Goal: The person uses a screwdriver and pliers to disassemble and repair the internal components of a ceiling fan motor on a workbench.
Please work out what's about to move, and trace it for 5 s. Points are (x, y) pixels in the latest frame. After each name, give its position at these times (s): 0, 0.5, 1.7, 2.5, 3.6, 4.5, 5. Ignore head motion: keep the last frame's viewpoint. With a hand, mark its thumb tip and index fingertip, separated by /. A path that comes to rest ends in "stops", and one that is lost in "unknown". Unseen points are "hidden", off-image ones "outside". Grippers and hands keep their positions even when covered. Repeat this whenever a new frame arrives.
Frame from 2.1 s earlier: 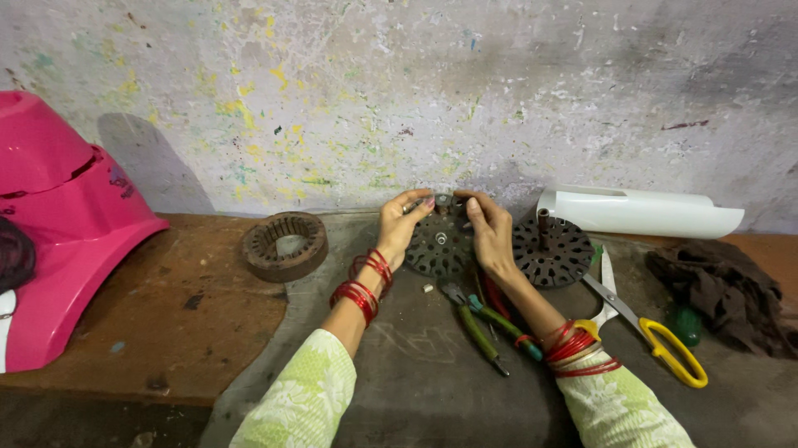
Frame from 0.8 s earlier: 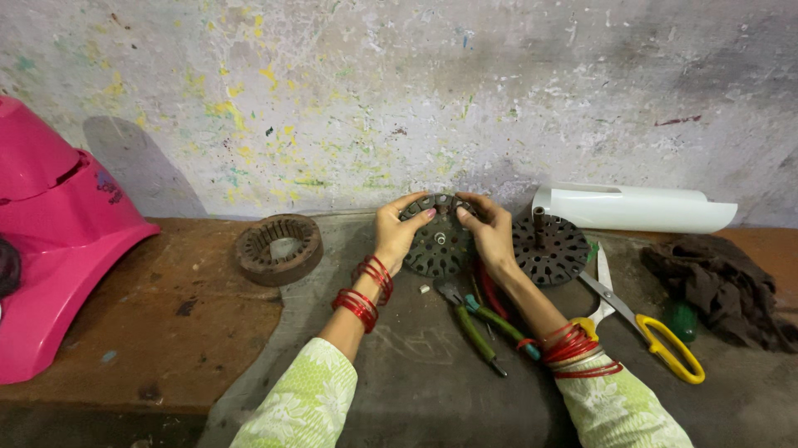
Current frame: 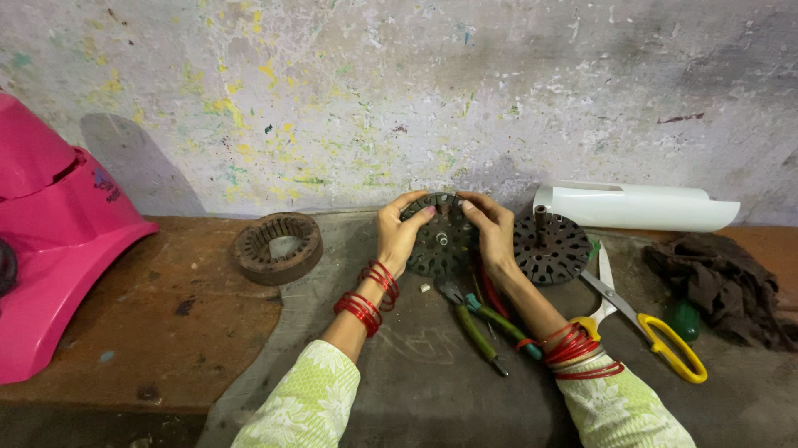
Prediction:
dark slotted fan stator with silver shaft: (440, 235) (442, 238) (437, 237) (433, 235) (441, 259) (424, 242) (433, 242)
left hand: (431, 210)/(429, 195) (436, 216)/(433, 197) (429, 210)/(428, 198) (420, 206)/(421, 195) (449, 236)/(443, 234) (417, 213)/(424, 219) (399, 191)/(406, 199)
right hand: (463, 208)/(458, 197) (467, 210)/(462, 198) (452, 223)/(460, 206) (438, 250)/(453, 228) (463, 271)/(462, 263) (462, 241)/(458, 216) (451, 229)/(456, 214)

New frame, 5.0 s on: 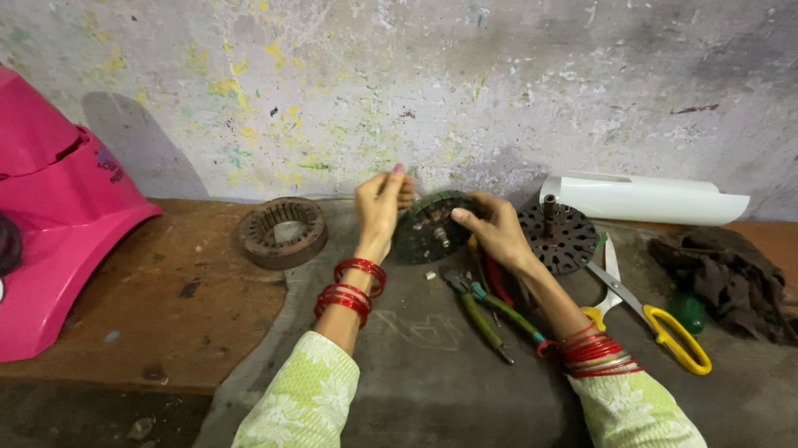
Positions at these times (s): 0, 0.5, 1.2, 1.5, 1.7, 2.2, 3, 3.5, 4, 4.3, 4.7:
dark slotted fan stator with silver shaft: (436, 228) (421, 220) (424, 218) (426, 218) (434, 218) stops
green-handled pliers: (489, 310) (489, 310) (481, 305) (484, 307) (506, 299) (490, 245) stops
left hand: (404, 175)/(410, 184) (403, 181)/(402, 180) (409, 181)/(410, 181) (409, 181)/(407, 180) (414, 180)/(414, 179) (420, 188)/(422, 187) (421, 187)/(420, 190) (421, 184)/(420, 189) (424, 186)/(424, 187) stops
right hand: (456, 214)/(460, 200) (458, 241)/(472, 236) (473, 325)/(499, 303) (487, 327)/(504, 309) (500, 308)/(501, 291) (478, 245)/(495, 242) (471, 244)/(480, 234) (465, 254)/(477, 257) (466, 268)/(482, 266) (474, 260)/(476, 250) (469, 259)/(484, 266)

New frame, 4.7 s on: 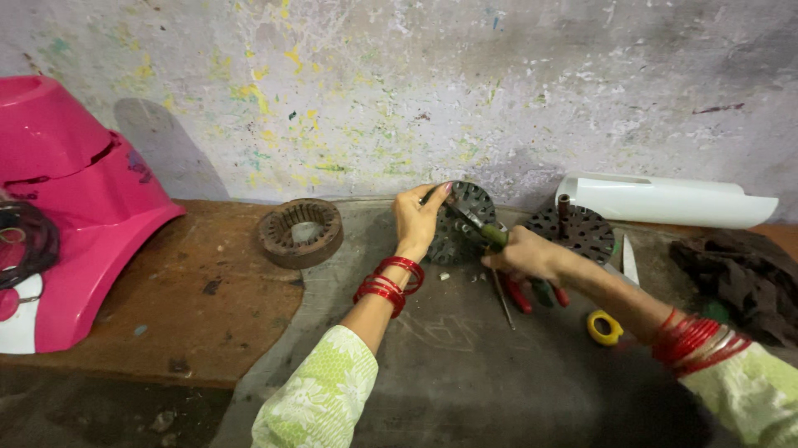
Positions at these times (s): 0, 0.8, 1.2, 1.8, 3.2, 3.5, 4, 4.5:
right hand: (487, 262)/(501, 269) (485, 268)/(486, 280) (476, 272)/(496, 274) (499, 251)/(507, 263) (485, 252)/(500, 261) (480, 250)/(499, 254) (478, 250)/(493, 258) (480, 248)/(503, 254)

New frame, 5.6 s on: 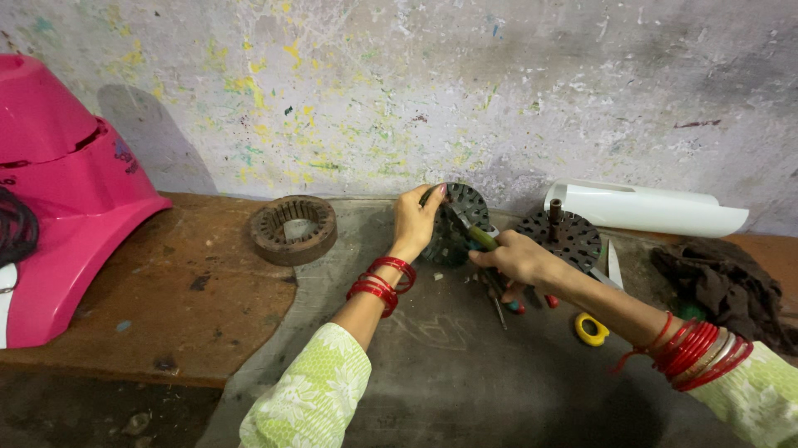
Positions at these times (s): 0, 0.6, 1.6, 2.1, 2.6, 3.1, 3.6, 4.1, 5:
green-handled pliers: (486, 251) (487, 251) (508, 268) (490, 249) (485, 251) (483, 251) (484, 254) (484, 257) (480, 264)
right hand: (469, 251)/(495, 257) (468, 253)/(483, 265) (486, 259)/(490, 280) (476, 249)/(499, 271) (467, 248)/(492, 267) (459, 266)/(478, 271) (458, 267)/(477, 270) (465, 266)/(479, 271) (470, 266)/(465, 275)

